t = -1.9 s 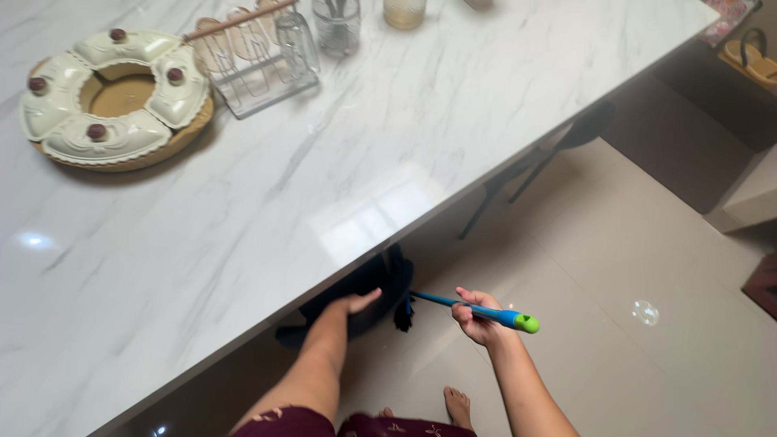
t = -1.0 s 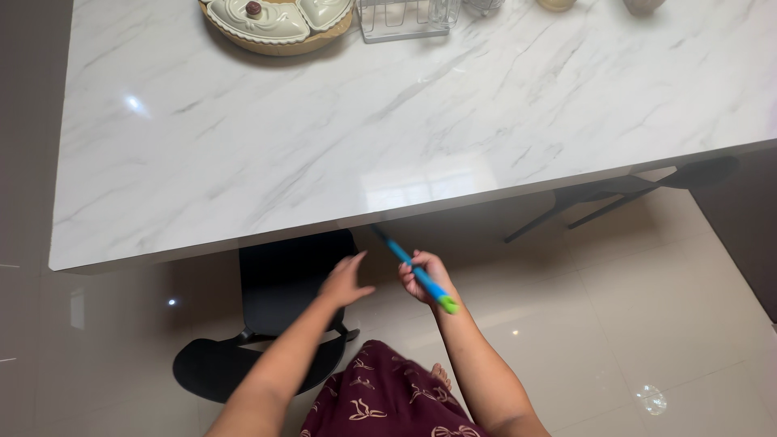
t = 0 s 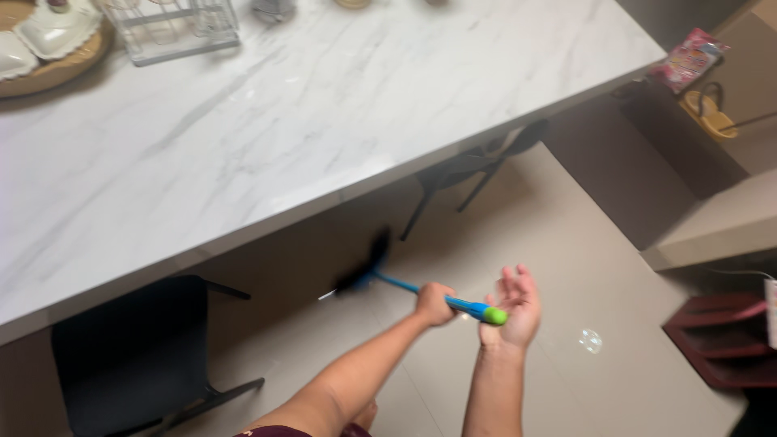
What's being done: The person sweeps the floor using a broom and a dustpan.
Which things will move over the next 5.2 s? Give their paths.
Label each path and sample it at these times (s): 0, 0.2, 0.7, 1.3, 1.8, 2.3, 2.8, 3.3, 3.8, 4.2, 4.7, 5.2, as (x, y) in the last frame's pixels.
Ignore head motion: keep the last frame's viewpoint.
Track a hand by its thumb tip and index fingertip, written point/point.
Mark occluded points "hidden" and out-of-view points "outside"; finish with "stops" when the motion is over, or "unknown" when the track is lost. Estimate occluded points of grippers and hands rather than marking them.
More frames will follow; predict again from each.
blue broom with green handle tip: (413, 289) (477, 353) (358, 293) (406, 341) outside outside (200, 430) (263, 355) (327, 234) (348, 251) (446, 341) (439, 250)
black plastic chair: (140, 358) (140, 358) (140, 358) (140, 358) (140, 358) (129, 369) (141, 371) (204, 305) (236, 272) stops
left hand: (461, 307)/(450, 308) (494, 330)/(485, 330) (405, 285)/(397, 286) (398, 308)/(416, 318) outside/(245, 387) outside (197, 408)/(191, 408) (268, 284)/(259, 297) (345, 261)/(343, 225) (365, 289)/(376, 273) (439, 361)/(442, 358) (431, 277)/(438, 270)
right hand: (506, 277)/(503, 275) (453, 291)/(458, 290) (424, 282)/(423, 284) (385, 323)/(396, 341) (151, 426)/(190, 422) outside (120, 410)/(134, 407) (246, 303)/(253, 312) (339, 230)/(338, 237) (348, 281)/(350, 286) (404, 326)/(406, 325) (435, 272)/(437, 281)

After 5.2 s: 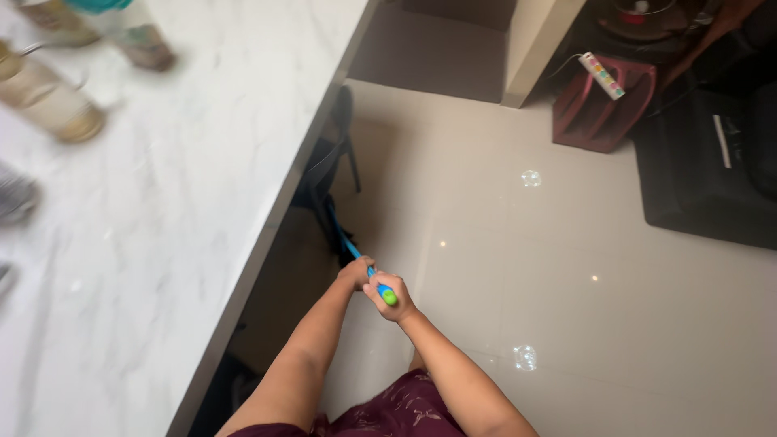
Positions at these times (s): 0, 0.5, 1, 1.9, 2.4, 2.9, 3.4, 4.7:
blue broom with green handle tip: (361, 260) (499, 222) (445, 156) (460, 76) (424, 70) (556, 38) outside outside
left hand: (377, 279)/(377, 268) (513, 256)/(514, 248) (463, 170)/(457, 168) (468, 108)/(465, 102) (437, 94)/(437, 80) (572, 56)/(572, 53) outside outside
right hand: (367, 286)/(375, 291) (490, 219)/(498, 231) (469, 145)/(467, 154) (448, 60)/(458, 68) (447, 64)/(447, 68) (565, 18)/(568, 27) outside outside

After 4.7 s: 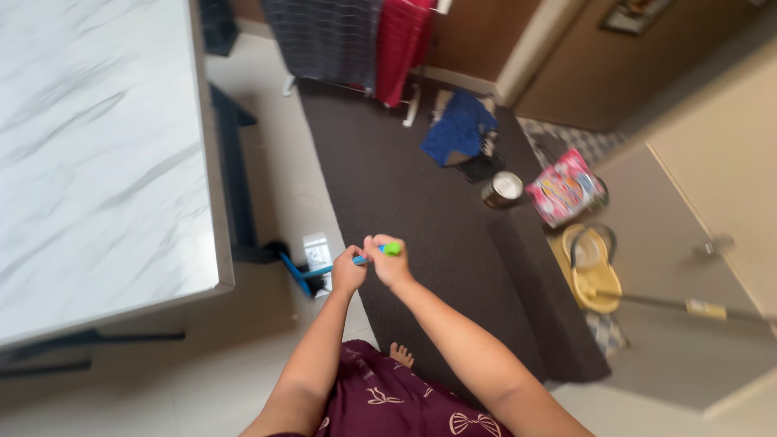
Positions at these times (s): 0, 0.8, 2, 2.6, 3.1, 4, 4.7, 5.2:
blue broom with green handle tip: (338, 266) (323, 165) (327, 113) outside (313, 38) (320, 29) (361, 13) (341, 23)
drying rack with striped towels: (352, 46) (352, 46) (352, 46) (352, 46) (352, 46) (363, 36) (393, 23) (381, 15)
left hand: (365, 258)/(363, 257) (345, 176)/(339, 174) (338, 97)/(339, 102) (354, 4)/(353, 10) (329, 40)/(326, 43) outside/(316, 11) outside/(369, 4) (358, 4)/(352, 11)
right hand: (365, 239)/(369, 257) (332, 160)/(340, 169) (319, 39)/(331, 51) outside outside outside outside outside

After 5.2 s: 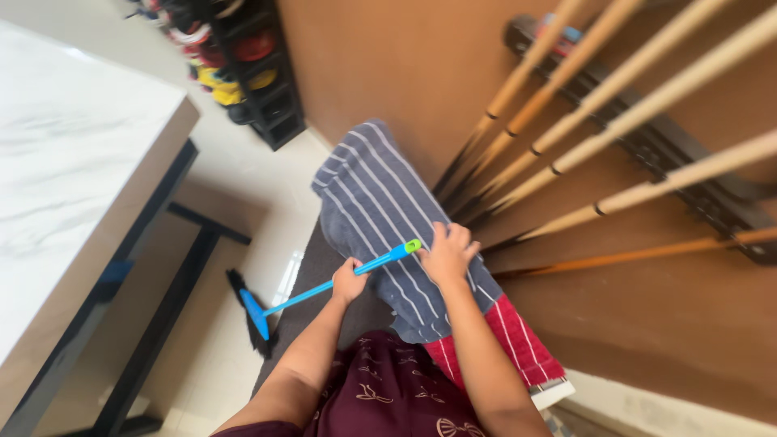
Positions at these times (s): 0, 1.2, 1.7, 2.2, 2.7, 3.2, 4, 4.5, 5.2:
blue broom with green handle tip: (333, 284) (244, 184) (259, 152) (229, 266) (276, 247) (205, 367) (201, 376) outside outside
drying rack with striped towels: (419, 255) (412, 236) stops
left hand: (370, 270)/(360, 271) (290, 170)/(286, 179) (294, 164)/(288, 166) (276, 233)/(275, 238) (305, 245)/(299, 240) (253, 307)/(255, 322) (238, 336)/(241, 340) outside outside
right hand: (421, 253)/(439, 225) (252, 126)/(258, 141) (240, 145)/(251, 154) (247, 176)/(255, 205) (257, 264)/(270, 270) (238, 277)/(247, 301) (163, 397)/(192, 395) outside outside

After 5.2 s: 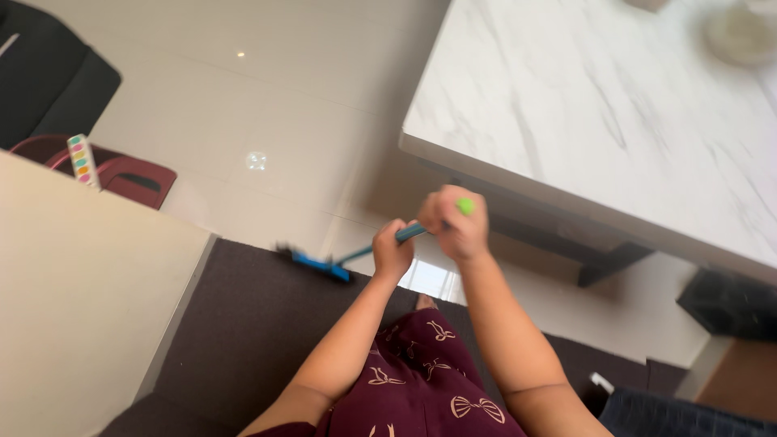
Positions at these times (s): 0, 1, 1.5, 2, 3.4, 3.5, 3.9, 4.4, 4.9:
blue broom with green handle tip: (379, 245) (332, 139) (319, 187) (307, 100) (214, 122) (215, 123) (203, 36) (184, 76) outside
left hand: (414, 225)/(404, 237) (360, 138)/(356, 139) (339, 174)/(342, 167) (340, 103)/(339, 105) (248, 123)/(234, 111) (250, 125)/(238, 109) (240, 52)/(232, 44) (214, 91)/(204, 74) outside
right hand: (445, 199)/(443, 219) (339, 127)/(355, 136) (334, 110)/(347, 133) (332, 89)/(338, 98) (203, 35)/(219, 54) (204, 40)/(221, 59) (186, 18)/(207, 29) (179, 10)/(190, 25) outside

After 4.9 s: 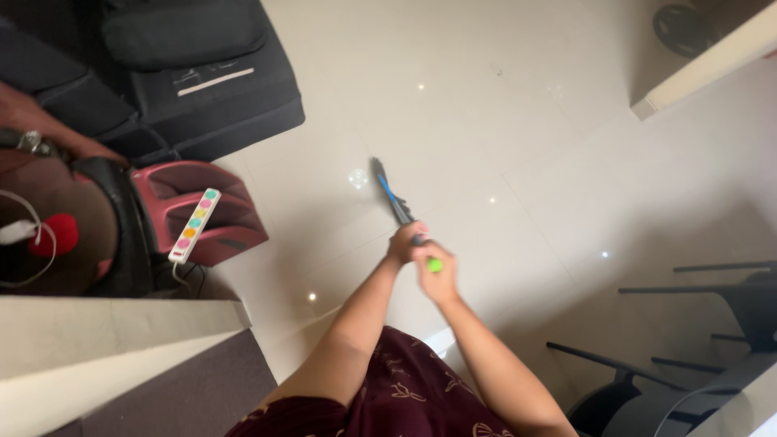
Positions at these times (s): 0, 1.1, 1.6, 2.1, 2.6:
blue broom with green handle tip: (408, 223) (442, 216) (482, 322) (452, 221) (453, 170)
left hand: (429, 244)/(424, 232) (462, 245)/(463, 246) (486, 351)/(487, 346) (464, 242)/(463, 241) (456, 199)/(458, 192)
right hand: (418, 249)/(419, 257) (468, 261)/(464, 263) (475, 288)/(472, 305) (484, 224)/(472, 239) (473, 197)/(464, 201)

